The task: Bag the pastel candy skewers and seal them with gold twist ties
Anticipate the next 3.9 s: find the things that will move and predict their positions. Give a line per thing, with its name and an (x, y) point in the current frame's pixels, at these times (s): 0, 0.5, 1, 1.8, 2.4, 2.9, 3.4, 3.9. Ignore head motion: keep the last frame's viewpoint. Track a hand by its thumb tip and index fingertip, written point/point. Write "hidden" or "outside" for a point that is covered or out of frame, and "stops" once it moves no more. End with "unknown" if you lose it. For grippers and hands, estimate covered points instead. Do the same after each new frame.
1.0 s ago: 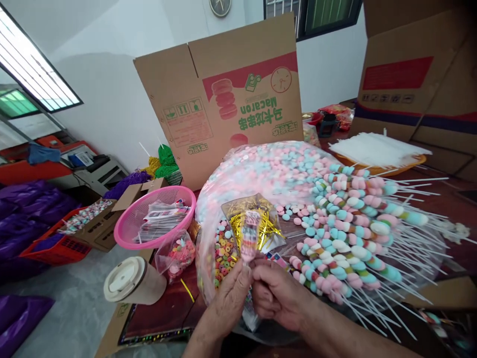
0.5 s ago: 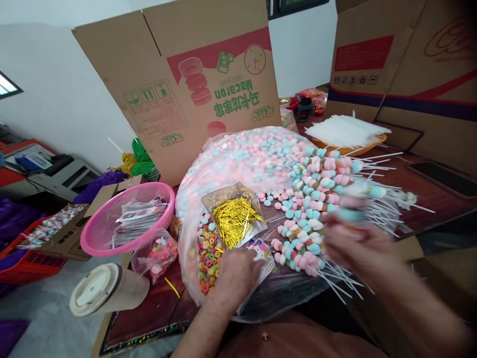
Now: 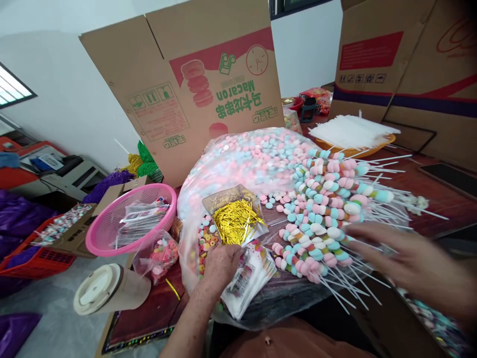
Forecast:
pastel candy skewer: hidden hidden hidden hidden hidden (285, 255) (246, 242) (234, 247)
clear printed candy bag: (242, 273) (240, 267) (261, 264) (267, 253) (249, 257) (243, 255) (214, 219) (224, 240)
left hand: (241, 250)/(240, 262) (241, 258)/(238, 264) (259, 257)/(257, 267) (264, 254)/(261, 265) (244, 253)/(250, 250) (242, 241)/(240, 231) (221, 212)/(233, 210) (217, 215)/(225, 211)
right hand: (324, 242)/(315, 230) (244, 255)/(249, 259) (277, 234)/(292, 254) (314, 221)/(321, 240) unknown

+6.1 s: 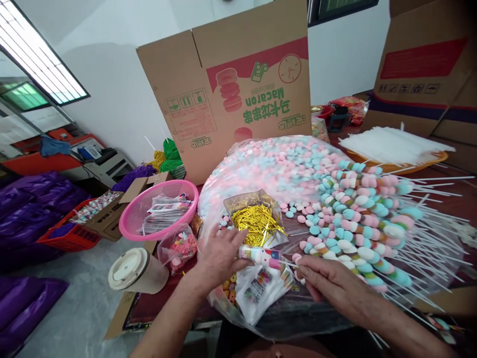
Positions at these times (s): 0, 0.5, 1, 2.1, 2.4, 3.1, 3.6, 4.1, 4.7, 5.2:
pastel candy skewer: (255, 256) (254, 271) (248, 307) (217, 288) (229, 283) (229, 280) (232, 272) (236, 283) (240, 295) (248, 283)
clear printed candy bag: (255, 256) (254, 271) (248, 307) (217, 288) (229, 283) (229, 280) (232, 272) (236, 283) (240, 295) (248, 283)
gold twist tie: hidden hidden hidden hidden hidden (260, 222) (250, 225) (235, 250) (242, 263) (249, 249)
left hand: (256, 266)/(251, 241) (267, 269)/(270, 274) (272, 283)/(267, 304) (224, 256)/(227, 263) (234, 254)/(236, 257) (232, 250)/(234, 254) (235, 243)/(238, 247) (238, 258)/(242, 265) (242, 268)/(249, 268) (246, 250)/(240, 243)
right hand: (297, 266)/(312, 292) (267, 259)/(270, 269) (268, 276)/(253, 269) (255, 229)/(257, 229) (265, 224)/(265, 229) (260, 222)/(259, 226) (251, 227)/(250, 234) (239, 253)/(225, 232) (243, 269)/(239, 274) (253, 252)/(255, 263)

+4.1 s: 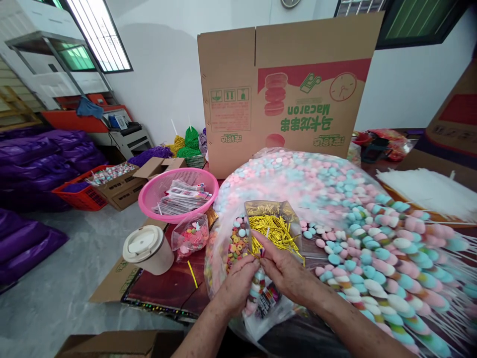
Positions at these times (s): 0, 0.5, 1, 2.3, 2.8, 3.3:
pastel candy skewer: (254, 288) (267, 304) (272, 294) (411, 284) outside hidden
clear printed candy bag: (254, 288) (267, 304) (272, 294) (411, 284) outside hidden
gold twist tie: (259, 255) (272, 271) (276, 258) hidden hidden hidden
clear printed candy bag: hidden hidden hidden (301, 282) (307, 294) (282, 293)
left hand: (259, 263)/(262, 272) (275, 277)/(276, 278) (276, 259)/(265, 249) (325, 314)/(316, 327) (313, 284)/(302, 276) (282, 281)/(271, 275)
right hand: (262, 259)/(250, 232) (275, 279)/(267, 282) (282, 263)/(281, 275) (426, 304)/(403, 283) outside (434, 283)/(413, 270)

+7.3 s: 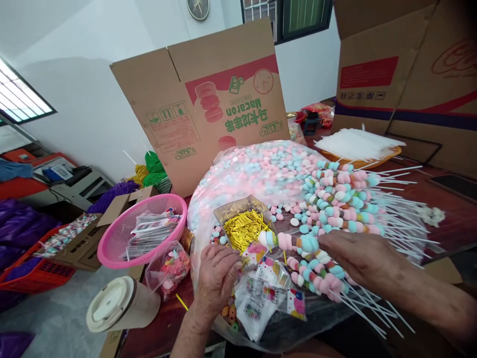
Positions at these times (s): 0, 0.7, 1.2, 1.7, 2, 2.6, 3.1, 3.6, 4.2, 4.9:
pastel candy skewer: (288, 242) (299, 249) (279, 277) (249, 264) (237, 252) (239, 261) (239, 264) (240, 261) (239, 264) (252, 272)
clear printed candy bag: (244, 259) (256, 259) (271, 276) (244, 260) (236, 251) (237, 260) (237, 263) (240, 261) (239, 264) (254, 272)
left hand: (238, 263)/(243, 261) (247, 260)/(254, 266) (253, 244)/(248, 229) (226, 227)/(237, 237) (254, 247)/(262, 258) (212, 230)/(215, 235) (208, 238)/(220, 242) (208, 237)/(221, 239) (222, 235)/(236, 246) unknown
right hand: (332, 248)/(324, 255) (345, 264)/(329, 259) (317, 279)/(313, 293) (287, 291)/(287, 308) (272, 278)/(270, 292) (283, 286)/(287, 303) (289, 294)/(292, 308) (286, 284)/(293, 303) (269, 289)/(275, 309) (280, 270)/(288, 283)

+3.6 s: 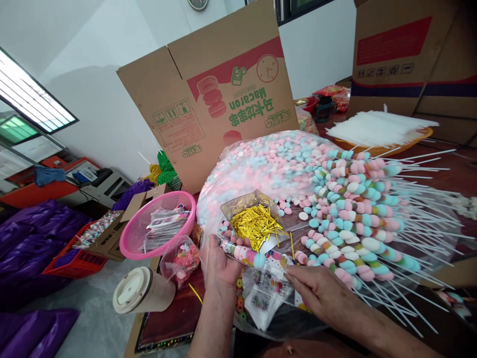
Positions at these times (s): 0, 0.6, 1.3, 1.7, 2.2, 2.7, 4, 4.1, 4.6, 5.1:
pastel candy skewer: (244, 255) (243, 258) (255, 266) (255, 284) (259, 308) (268, 301) (248, 284) (246, 288) (248, 296) (260, 271)
clear printed candy bag: (244, 255) (243, 258) (258, 266) (255, 284) (259, 308) (268, 301) (248, 284) (246, 288) (249, 298) (260, 271)
left hand: (213, 232)/(225, 234) (225, 230)/(239, 240) unknown
right hand: (289, 278)/(297, 296) (272, 282)/(278, 301) (283, 264)/(292, 277) (274, 246)/(273, 241) (267, 265)/(257, 259) (276, 296)/(283, 315) (252, 262)/(242, 238) (249, 263)/(244, 258) (247, 264)/(254, 277) (248, 257)/(256, 273)

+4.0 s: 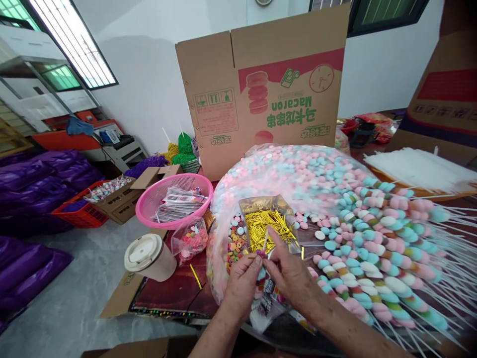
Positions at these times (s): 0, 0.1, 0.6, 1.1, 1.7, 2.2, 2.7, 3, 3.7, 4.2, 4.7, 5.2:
pastel candy skewer: (261, 280) (260, 284) (262, 292) (280, 272) (355, 256) hidden hidden hidden hidden hidden hidden hidden
clear printed candy bag: (261, 280) (260, 284) (262, 294) (280, 272) (355, 256) hidden hidden hidden hidden hidden hidden hidden
clear printed candy bag: hidden hidden hidden hidden hidden (289, 278) (284, 270) (290, 271) (297, 277) (317, 275) (310, 270) (298, 268)
left hand: (263, 258)/(269, 264) (266, 261)/(268, 268) (265, 258)/(258, 252) (217, 234)/(247, 238) (303, 285)/(303, 288) (293, 289)/(286, 284) (293, 267)/(284, 268) (297, 267)/(291, 266) (307, 271)/(305, 262) (325, 277)/(319, 291) (301, 259)/(310, 261) (288, 255)/(296, 258)
right hand: (268, 261)/(261, 235) (268, 261)/(261, 255) (266, 261)/(270, 276) (270, 255)/(275, 272) (347, 275)/(338, 263) (451, 336)/(432, 314) (299, 265)/(298, 257) (298, 256)/(299, 265) (314, 261)/(319, 275) (346, 270)/(360, 294) outside/(464, 290) (468, 314)/(432, 287)

